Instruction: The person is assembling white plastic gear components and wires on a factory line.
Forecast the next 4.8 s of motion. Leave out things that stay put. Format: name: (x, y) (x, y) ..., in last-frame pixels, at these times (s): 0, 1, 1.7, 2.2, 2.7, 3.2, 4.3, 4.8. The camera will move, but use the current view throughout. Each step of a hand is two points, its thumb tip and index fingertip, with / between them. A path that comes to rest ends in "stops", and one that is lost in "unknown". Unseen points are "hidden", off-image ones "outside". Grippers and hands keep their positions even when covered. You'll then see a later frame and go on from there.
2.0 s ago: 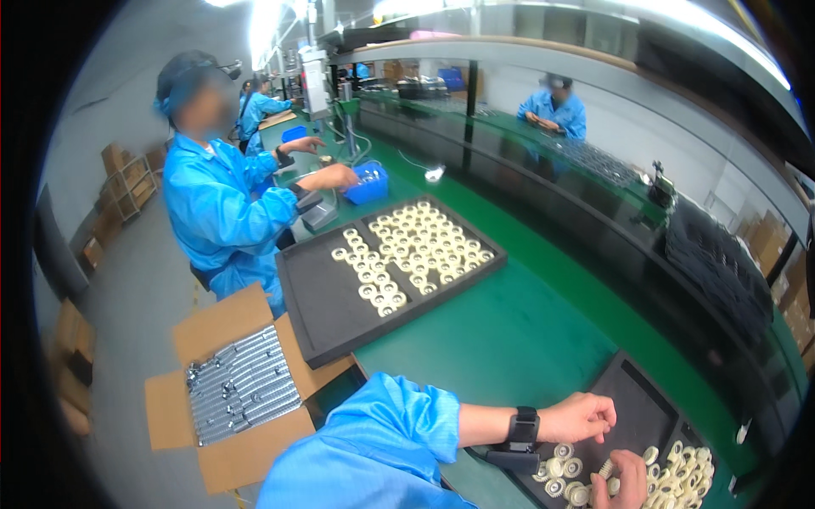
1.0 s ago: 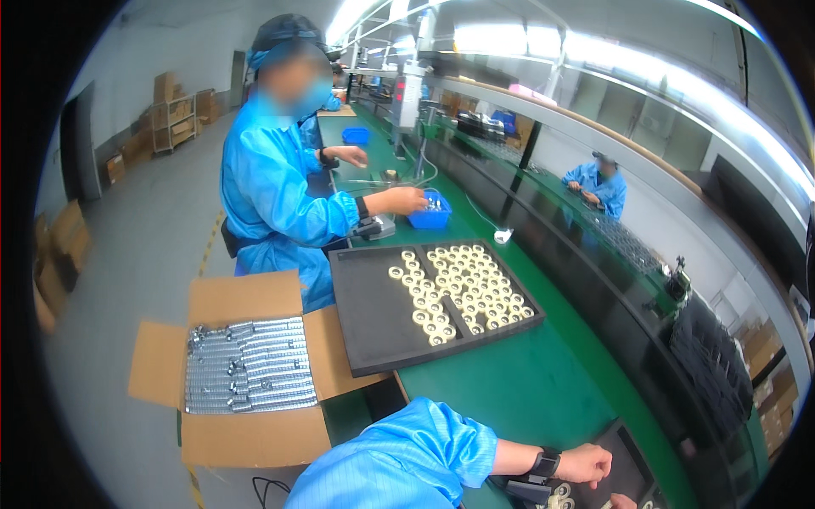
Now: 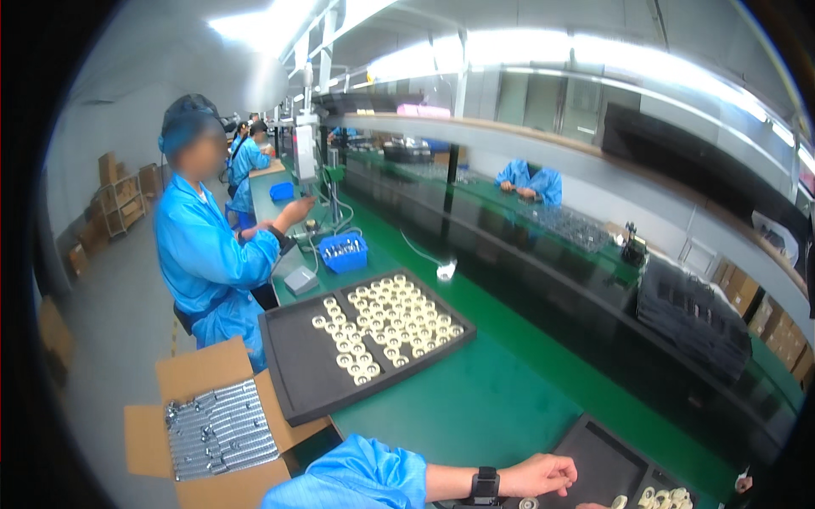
white plastic housing with wire: (446, 271) (446, 271) (517, 322) (546, 342) (618, 481) (599, 488) (590, 494) (634, 388)
cream plastic gear: hidden outside hidden hidden (620, 496) (592, 503) (578, 508) (630, 395)
left hand: (569, 480)/(569, 481) (577, 386)/(578, 390) (492, 298)/(479, 297) (558, 344)/(554, 345) (586, 465)/(597, 474) (576, 492)/(584, 500) outside (597, 375)/(601, 377)
right hand: outside outside/(586, 504) outside/(589, 506) outside/(591, 508) (612, 506)/(614, 481) outside/(588, 499) outside outside

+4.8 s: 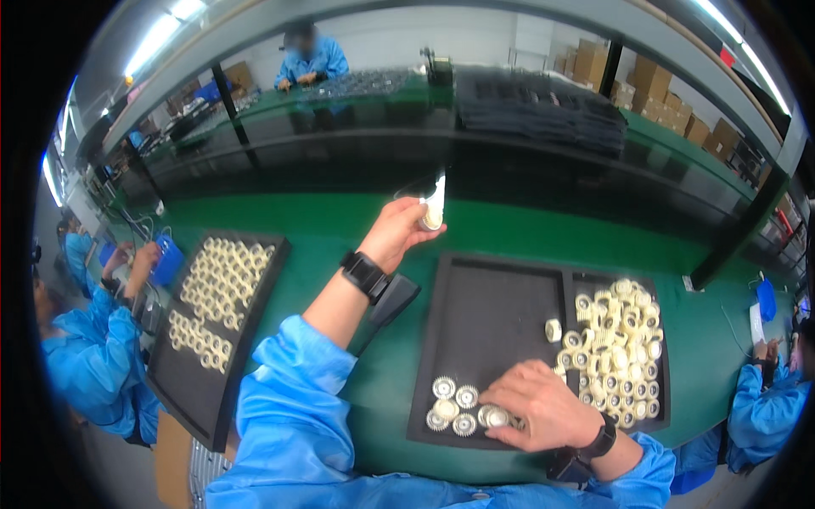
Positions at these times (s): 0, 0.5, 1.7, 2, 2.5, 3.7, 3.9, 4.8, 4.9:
white plastic housing with wire: (433, 207) (570, 214) stops
cream plastic gear: (430, 220) (571, 219) stops
left hand: (428, 206)/(438, 206) (424, 221)/(419, 215) (415, 322)/(421, 321) (411, 321)/(417, 320) (412, 322)/(420, 321) (413, 339)/(418, 338) (404, 335)/(409, 338) (390, 336)/(394, 335) (389, 337)/(394, 336)
right hand: (496, 429)/(489, 403) (498, 411)/(498, 386) (507, 399)/(494, 378) (501, 400)/(490, 377) (502, 397)/(490, 377) (494, 407)/(485, 381) (489, 399)/(479, 372) (470, 403)/(468, 386) (470, 403)/(468, 386)

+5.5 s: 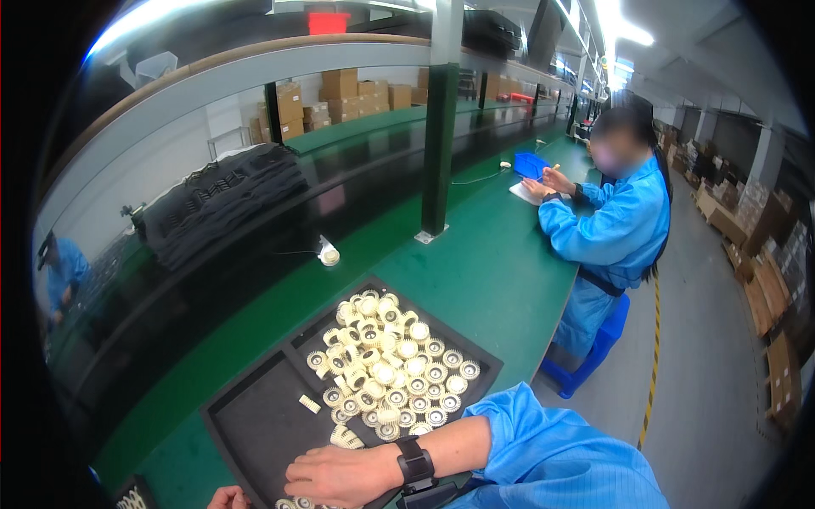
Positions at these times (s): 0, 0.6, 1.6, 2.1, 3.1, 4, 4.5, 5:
white plastic housing with wire: hidden hidden hidden hidden (110, 448) (131, 411) (251, 491) (267, 490)
cream plastic gear: hidden (342, 472) hidden hidden (348, 471) (333, 472) (313, 439) (327, 445)
left hand: (240, 496)/(244, 491) (254, 491)/(254, 485) (246, 497)/(249, 496) (243, 501)/(244, 497) (134, 433)/(124, 441) (142, 410)/(138, 402) (302, 486)/(277, 450) (311, 492)/(280, 466)
right hand: (312, 506)/(300, 495) (328, 492)/(301, 485) (324, 498)/(298, 490) (320, 503)/(302, 496) (327, 492)/(300, 484) (316, 490)/(284, 479) (299, 473)/(270, 446) (311, 478)/(278, 461)

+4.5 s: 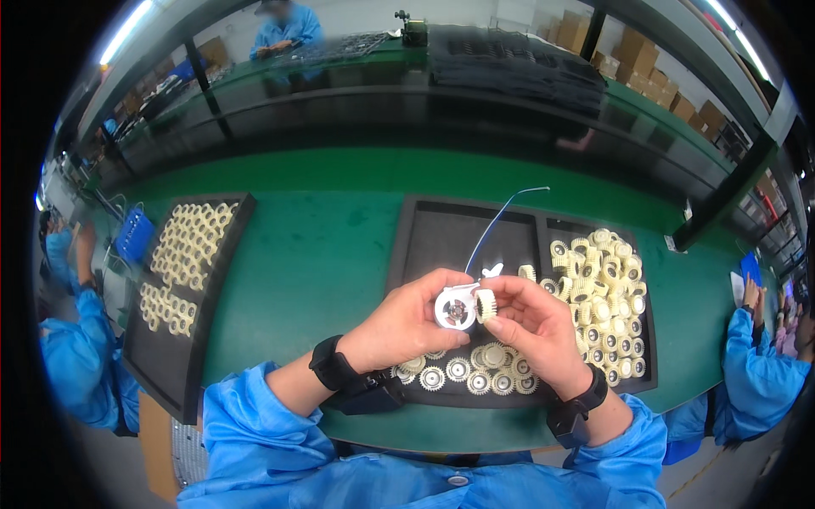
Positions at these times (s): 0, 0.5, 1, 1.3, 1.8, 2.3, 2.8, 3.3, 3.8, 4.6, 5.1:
white plastic housing with wire: (458, 304) (467, 316) (459, 327) (456, 331) (361, 124) (406, 155) stops
cream plastic gear: (485, 304) (490, 318) (471, 335) (420, 240) (362, 133) (405, 161) stops
cream plastic gear: hidden hidden hidden hidden hidden hidden hidden (454, 304) (455, 331) (446, 327) (448, 331)
left hand: (469, 335)/(476, 287) (478, 348)/(469, 303) (471, 356)/(474, 316) (468, 344)/(467, 323) (362, 125)/(356, 116) (373, 141)/(363, 126) (435, 357)/(442, 328) (437, 316)/(446, 296) (454, 317)/(465, 288) (432, 301)/(445, 295) (436, 304)/(450, 300)
right hand: (489, 323)/(483, 279) (487, 336)/(477, 297) (478, 349)/(467, 321) (465, 360)/(454, 330) (466, 351)/(457, 322) (469, 343)/(463, 318) (471, 341)/(463, 315) (465, 353)/(471, 313) (459, 348)/(469, 318) (459, 342)/(458, 319) (460, 348)/(458, 322)

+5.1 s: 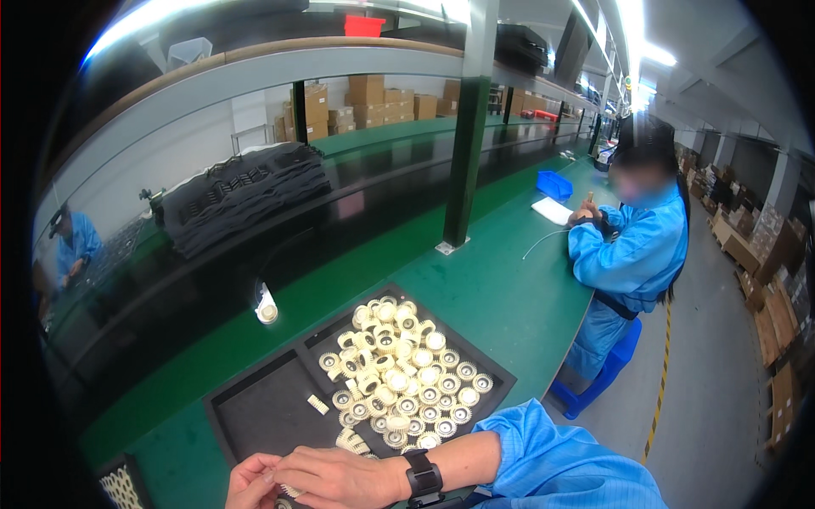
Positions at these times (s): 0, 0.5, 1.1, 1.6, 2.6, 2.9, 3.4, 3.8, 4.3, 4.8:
cream plastic gear: (289, 489) (306, 478) (307, 469) (309, 460) hidden hidden (304, 452) (309, 455) stops
left hand: (271, 473)/(281, 461) (286, 463)/(304, 454) (293, 454)/(307, 449) (289, 445)/(307, 447) (306, 422)/(318, 417) (305, 427)/(316, 421) (298, 437)/(310, 439) stops
right hand: (298, 499)/(279, 485) (317, 486)/(288, 470) (321, 479)/(289, 467) (305, 469)/(284, 456) (298, 464)/(282, 451) (292, 469)/(278, 458) (297, 464)/(280, 454) (316, 466)/(290, 453) (302, 471)/(280, 459) (302, 472)/(280, 459)

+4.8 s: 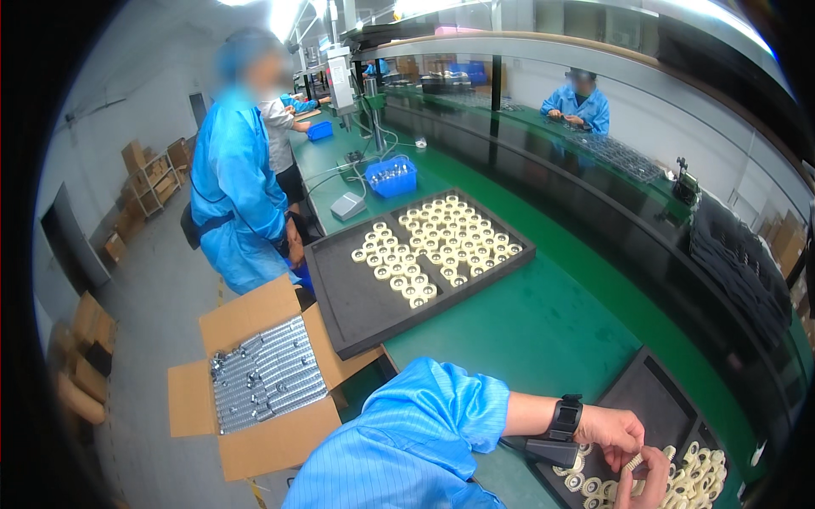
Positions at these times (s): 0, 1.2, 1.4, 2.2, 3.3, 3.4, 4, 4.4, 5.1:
cream plastic gear: (634, 462) (634, 461) (633, 462) (633, 462) (638, 467) (638, 467) (631, 463) (628, 465) (616, 460)

